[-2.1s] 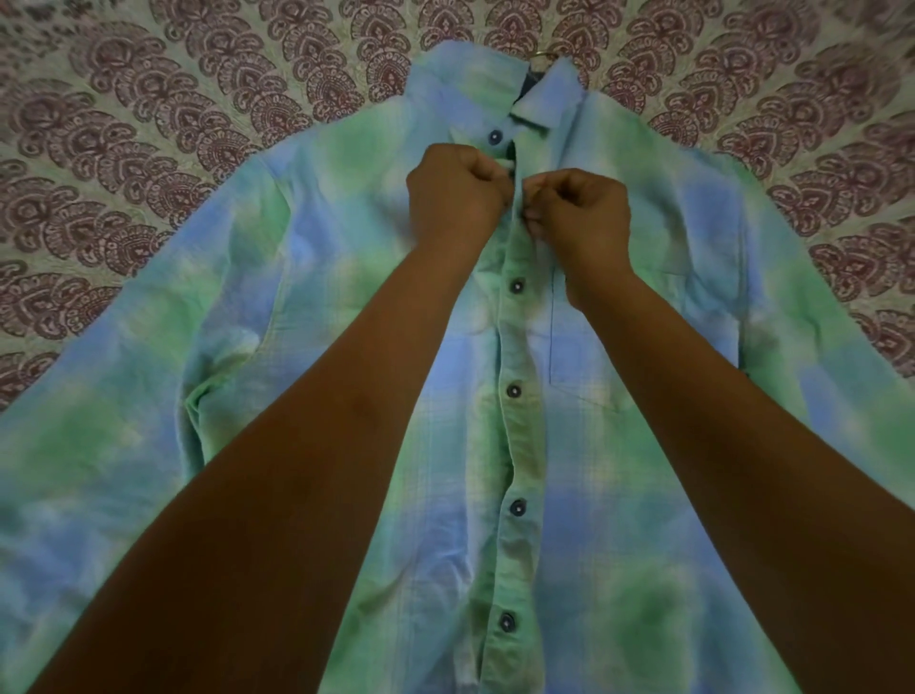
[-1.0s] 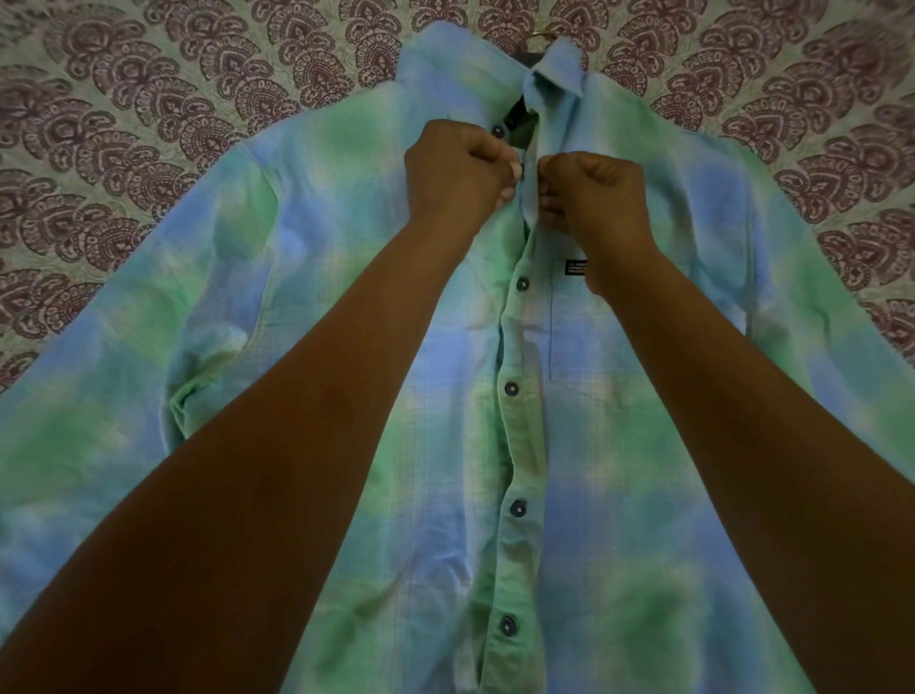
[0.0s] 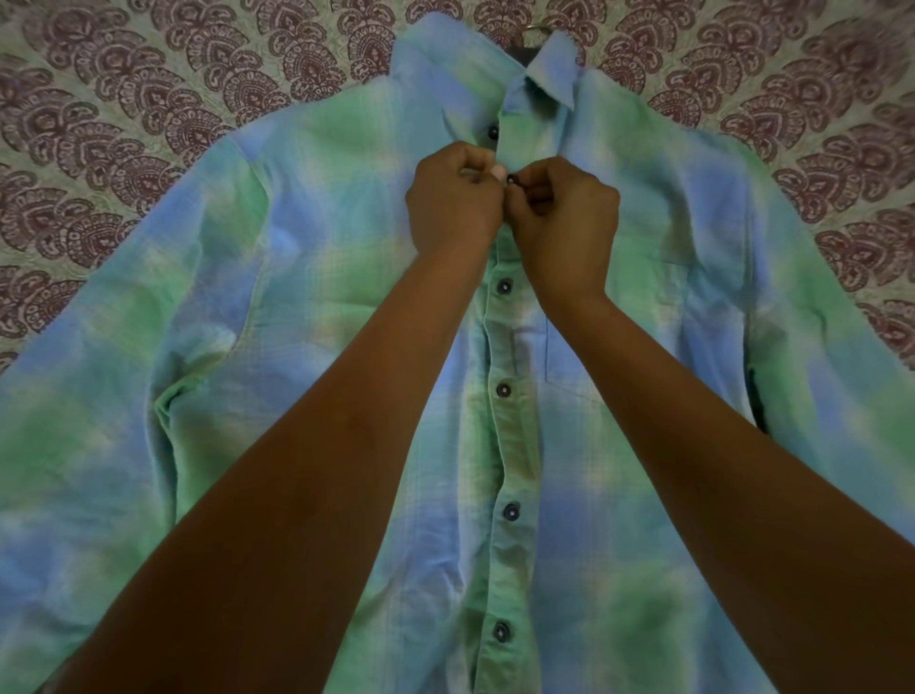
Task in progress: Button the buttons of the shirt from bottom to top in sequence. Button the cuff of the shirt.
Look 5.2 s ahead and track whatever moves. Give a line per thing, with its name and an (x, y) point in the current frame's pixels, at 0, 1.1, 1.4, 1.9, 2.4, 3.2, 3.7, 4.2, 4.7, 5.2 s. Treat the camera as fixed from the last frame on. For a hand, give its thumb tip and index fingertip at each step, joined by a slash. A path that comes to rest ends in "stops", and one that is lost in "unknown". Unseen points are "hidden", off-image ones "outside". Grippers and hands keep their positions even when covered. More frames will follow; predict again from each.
green and blue plaid shirt: (493, 436) (509, 479) (509, 479) (509, 479) (609, 538) (583, 538) (632, 576) (598, 537) (603, 532) (609, 558)
left hand: (494, 169)/(500, 160) (465, 471)/(456, 421) outside/(526, 653) outside outside outside outside outside outside outside
right hand: (514, 181)/(513, 189) (555, 491)/(563, 438) outside outside outside outside outside outside outside outside

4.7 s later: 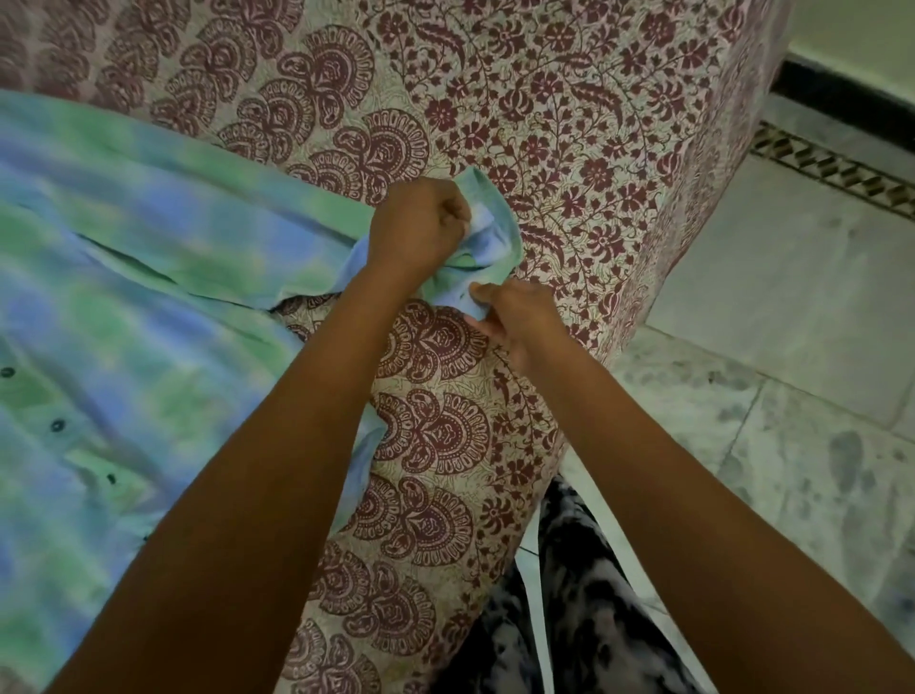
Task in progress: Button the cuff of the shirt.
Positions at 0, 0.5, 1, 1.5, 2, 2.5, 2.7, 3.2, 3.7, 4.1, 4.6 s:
left hand: (449, 218)/(464, 218) (442, 284)/(450, 283) (440, 287)/(443, 284) (438, 284)/(439, 283) (431, 290)/(440, 282) (436, 299)/(452, 287) (427, 296)/(441, 291) (436, 272)/(429, 291) (445, 279)/(441, 295) (454, 263)/(446, 279) (438, 259)/(437, 267)
right hand: (471, 289)/(471, 289) (474, 301)/(477, 295) (464, 298)/(466, 289) (477, 296)/(468, 286) (449, 300)/(451, 291) (451, 301)/(448, 309) (453, 304)/(446, 311) (450, 300)/(445, 298) (455, 304)/(455, 304) (453, 294)/(457, 297) (448, 284)/(453, 277)

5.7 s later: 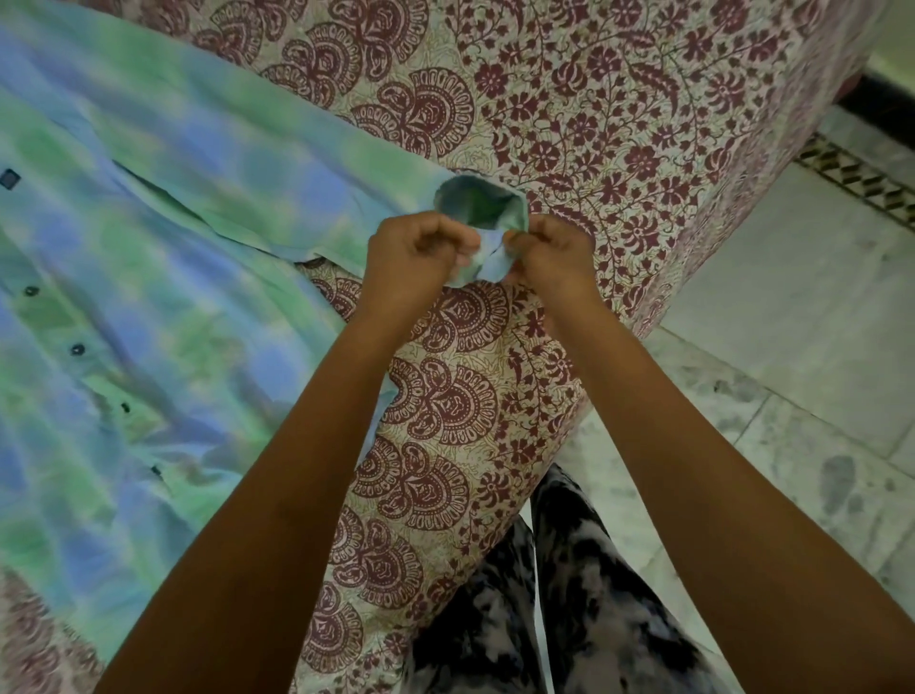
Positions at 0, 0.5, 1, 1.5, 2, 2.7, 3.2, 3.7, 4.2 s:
green and blue plaid shirt: (109, 326) (112, 326) (116, 328) (76, 341) (76, 341) (76, 341) (76, 341) (76, 341) (63, 357)
left hand: (453, 249)/(475, 238) (524, 277)/(515, 237) (543, 310)/(538, 263) (517, 445)/(472, 360) (255, 638)/(207, 539) outside outside outside outside
right hand: (510, 235)/(500, 226) (559, 232)/(555, 224) (590, 270)/(577, 253) (612, 396)/(604, 327) (404, 566)/(395, 462) outside outside outside outside

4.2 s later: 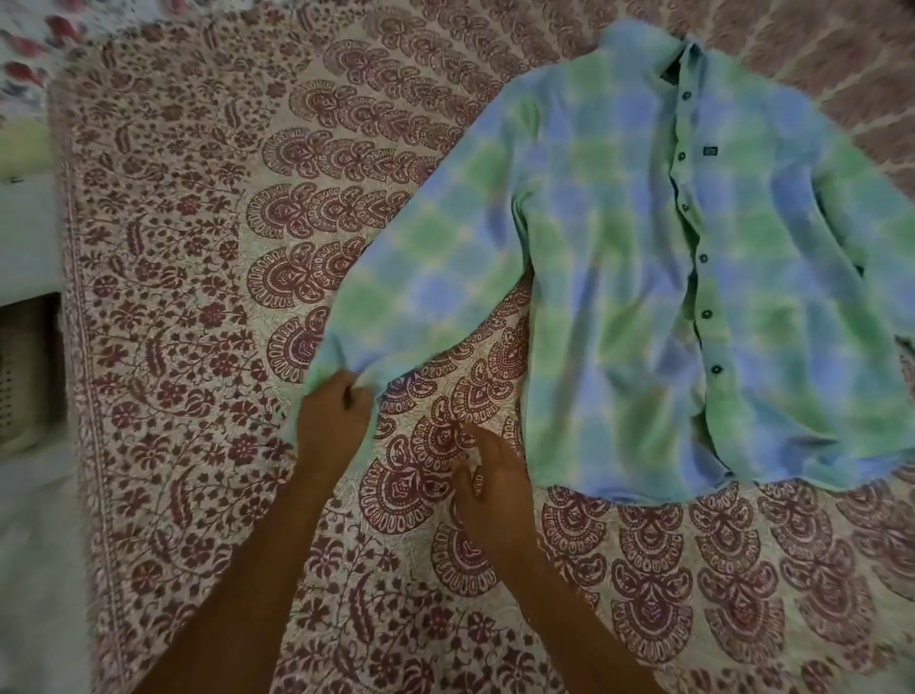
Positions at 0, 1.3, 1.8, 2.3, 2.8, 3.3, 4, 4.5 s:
green and blue plaid shirt: (693, 258) (697, 258) (692, 265) (694, 269) (695, 275) stops
left hand: (365, 383)/(367, 404) (455, 479)/(455, 466) (473, 467)/(476, 460) (480, 466)/(484, 462) (477, 455)/(482, 450) (498, 450)/(502, 454) (490, 451)/(493, 449) (482, 479)/(443, 429)
right hand: (459, 462)/(462, 422) (496, 468)/(496, 467) (500, 464)/(497, 473) (494, 469)/(489, 459) (502, 460)/(485, 475) (496, 461)/(495, 461) (504, 463)/(502, 460) (510, 463)/(500, 460)

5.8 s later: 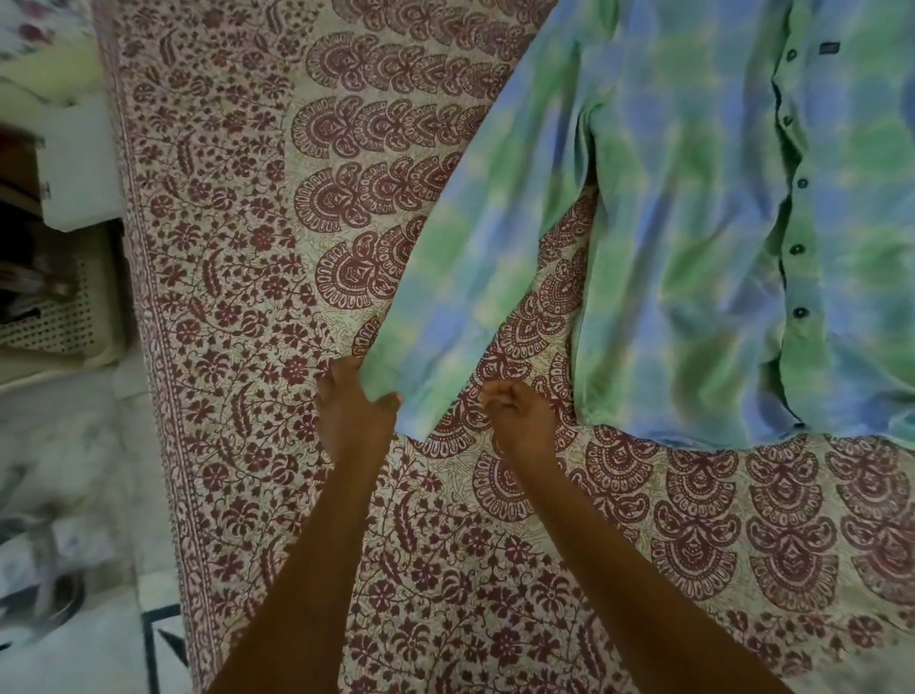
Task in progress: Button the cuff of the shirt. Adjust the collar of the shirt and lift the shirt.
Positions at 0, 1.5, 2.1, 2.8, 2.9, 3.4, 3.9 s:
green and blue plaid shirt: (765, 183) (846, 144) (771, 106) (845, 108) (872, 112) outside (873, 279)
left hand: (394, 398)/(354, 362) (857, 2)/outside outside outside outside outside/(832, 65) (801, 171)/(765, 143)
right hand: (496, 400)/(483, 391) outside outside outside outside outside outside

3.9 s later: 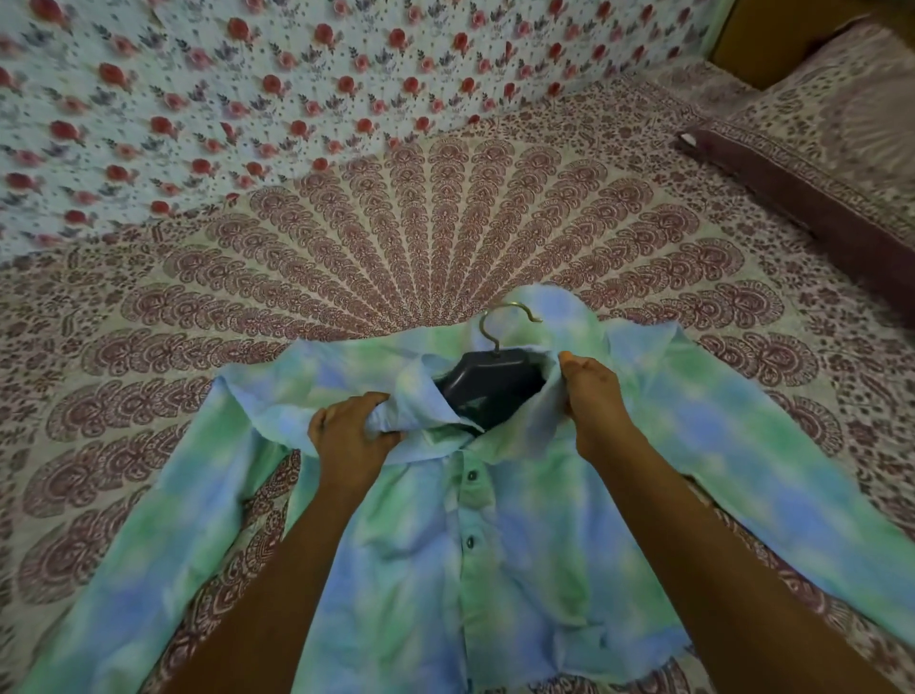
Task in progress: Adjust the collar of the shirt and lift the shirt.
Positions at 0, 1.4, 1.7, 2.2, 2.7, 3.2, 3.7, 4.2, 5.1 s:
black hanger with gold hook: (490, 381) (468, 385) (465, 376) (461, 364) (462, 362) (463, 362) (462, 363) (465, 368) hidden
left hand: (408, 431)/(387, 407) (391, 374)/(398, 392) (371, 395)/(380, 393) (374, 383)/(384, 388) (401, 434)/(394, 433) (400, 488)/(412, 472) (365, 452)/(364, 438) (439, 412)/(417, 407) unknown
right hand: (560, 352)/(547, 369) (491, 382)/(495, 352) (486, 372)/(493, 346) (485, 364)/(488, 341) (483, 363)/(489, 340) (484, 363)/(490, 340) (484, 363)/(489, 341) (489, 362)/(499, 342) unknown

